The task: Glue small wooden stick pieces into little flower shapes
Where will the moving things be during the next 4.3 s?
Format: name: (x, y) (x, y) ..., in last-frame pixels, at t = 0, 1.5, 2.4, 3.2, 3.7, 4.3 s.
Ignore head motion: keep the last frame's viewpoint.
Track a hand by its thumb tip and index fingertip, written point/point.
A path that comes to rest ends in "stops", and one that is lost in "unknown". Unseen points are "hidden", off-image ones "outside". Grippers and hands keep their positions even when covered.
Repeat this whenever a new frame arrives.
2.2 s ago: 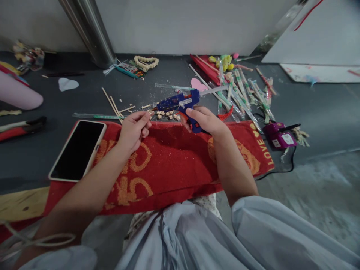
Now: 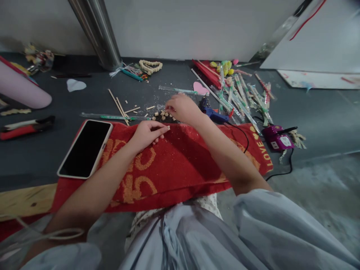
small wooden flower cluster: (168, 127) (169, 128) (168, 126) (165, 119) stops
short wooden stick piece: hidden hidden (167, 110) (168, 120) stops
left hand: (171, 130)/(168, 131) (169, 129)/(169, 132) (169, 128)/(168, 130) (168, 120)/(164, 121) (168, 118)/(164, 122) (165, 117)/(161, 122)
right hand: (167, 109)/(166, 112) (167, 110)/(165, 112) (170, 110)/(165, 110) (173, 121)/(169, 116) stops

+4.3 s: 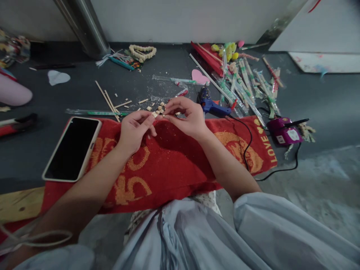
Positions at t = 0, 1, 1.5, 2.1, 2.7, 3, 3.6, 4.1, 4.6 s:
left hand: (157, 113)/(153, 118) (162, 120)/(159, 123) (163, 119)/(159, 123) (165, 122)/(159, 126) (157, 121)/(158, 120) (159, 123)/(159, 122) (160, 117)/(158, 121) (163, 118)/(159, 124) (162, 118)/(162, 123)
right hand: (164, 116)/(164, 109) (164, 113)/(160, 114) (164, 115)/(162, 118) (163, 117)/(162, 120) (161, 121)/(163, 119) (163, 120)/(162, 120) (166, 113)/(164, 115) (161, 120)/(159, 115) (163, 120)/(159, 116)

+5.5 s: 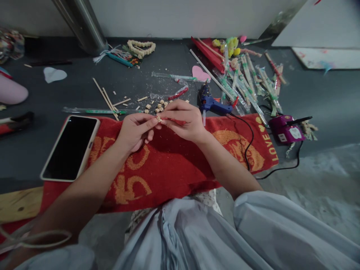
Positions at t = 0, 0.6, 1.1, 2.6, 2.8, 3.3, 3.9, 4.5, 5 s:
right hand: (161, 121)/(156, 118) (161, 121)/(159, 116) (162, 121)/(157, 118) (156, 128)/(158, 118) (156, 129)/(158, 119) (158, 127)/(158, 117) (164, 117)/(161, 119) (166, 118)/(164, 121) (166, 118)/(164, 121)

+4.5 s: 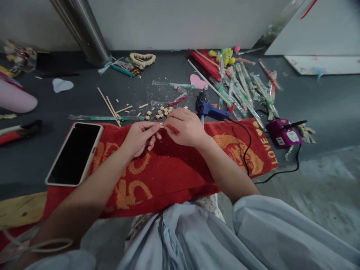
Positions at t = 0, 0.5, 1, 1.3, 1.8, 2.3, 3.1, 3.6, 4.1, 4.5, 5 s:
blue hot glue gun: (206, 109) (206, 109) (206, 109) (206, 109) (206, 109) (206, 109) (206, 109) (206, 109) (207, 109) (207, 108) (210, 90)
small wooden flower cluster: (161, 124) (162, 125) (161, 124) (161, 124) (145, 113) (141, 111) (144, 113) (145, 113) (146, 113) stops
left hand: (164, 125)/(164, 128) (165, 125)/(160, 128) (164, 125)/(162, 127) (163, 126)/(160, 126) (147, 113)/(146, 117) (143, 110)/(144, 113) (146, 112)/(144, 117) (145, 113)/(148, 115) (145, 114)/(148, 116) (148, 112)/(148, 116) (151, 112)/(147, 118)
right hand: (166, 123)/(164, 127) (166, 123)/(164, 127) (167, 124)/(166, 128) (165, 126)/(165, 128) (186, 107)/(186, 109) (201, 88)/(198, 102) (186, 112)/(181, 116) (188, 104)/(191, 111) (211, 116)/(210, 106) (214, 115)/(212, 108) (205, 103)/(201, 100)

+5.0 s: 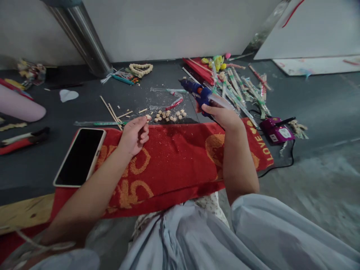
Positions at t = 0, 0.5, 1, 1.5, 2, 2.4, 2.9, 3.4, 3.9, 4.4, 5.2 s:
blue hot glue gun: (201, 94) (185, 98) (175, 110) (177, 111) (177, 111) (178, 110) (180, 110) (182, 109) (197, 104) (201, 113) (201, 113)
small wooden flower cluster: (148, 117) (149, 118) (151, 120) (151, 121) (153, 123) (153, 122) (152, 122) (152, 121) (154, 122) (157, 123) (166, 129)
left hand: (150, 116)/(147, 121) (152, 120)/(148, 120) (153, 120)/(149, 121) (153, 122)/(150, 122) (153, 123)/(150, 124) (154, 122)/(149, 124) (154, 121)/(150, 125) (155, 120)/(150, 125) (156, 122)/(152, 125) (159, 125)/(156, 127) (164, 129)/(166, 133)
right hand: (199, 106)/(196, 103) (192, 114)/(191, 114) (185, 119)/(188, 128) (185, 121)/(187, 130) (186, 121)/(189, 130) (187, 122)/(189, 130) (187, 121)/(188, 130) (189, 120)/(190, 127) (198, 116)/(196, 105) (204, 108)/(202, 100) (141, 89)/(144, 88)

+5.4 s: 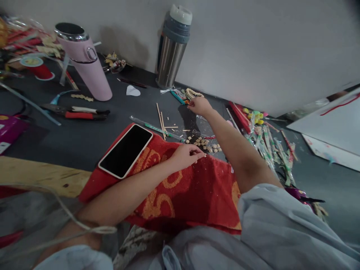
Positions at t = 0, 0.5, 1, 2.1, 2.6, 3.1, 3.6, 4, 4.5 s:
small wooden flower cluster: (205, 155) (204, 151) (207, 145) (205, 149) (204, 149) (207, 152) (208, 152) (208, 148) (208, 152)
short wooden stick piece: (188, 106) (204, 128) (210, 146) (208, 150) hidden hidden hidden hidden hidden
left hand: (205, 155)/(204, 158) (203, 151)/(201, 153) (211, 148)/(202, 144) (207, 149)/(200, 148) (205, 150)/(199, 150) (208, 154)/(202, 153) (210, 152)/(201, 150) (211, 155)/(205, 149) (210, 155)/(206, 153)
right hand: (189, 107)/(189, 107) (204, 130)/(202, 129) (212, 150)/(211, 142) (212, 152)/(212, 151) (210, 150)/(210, 151) (209, 154)/(204, 150) (212, 155)/(203, 151) (211, 151)/(203, 148) (212, 154)/(205, 152)

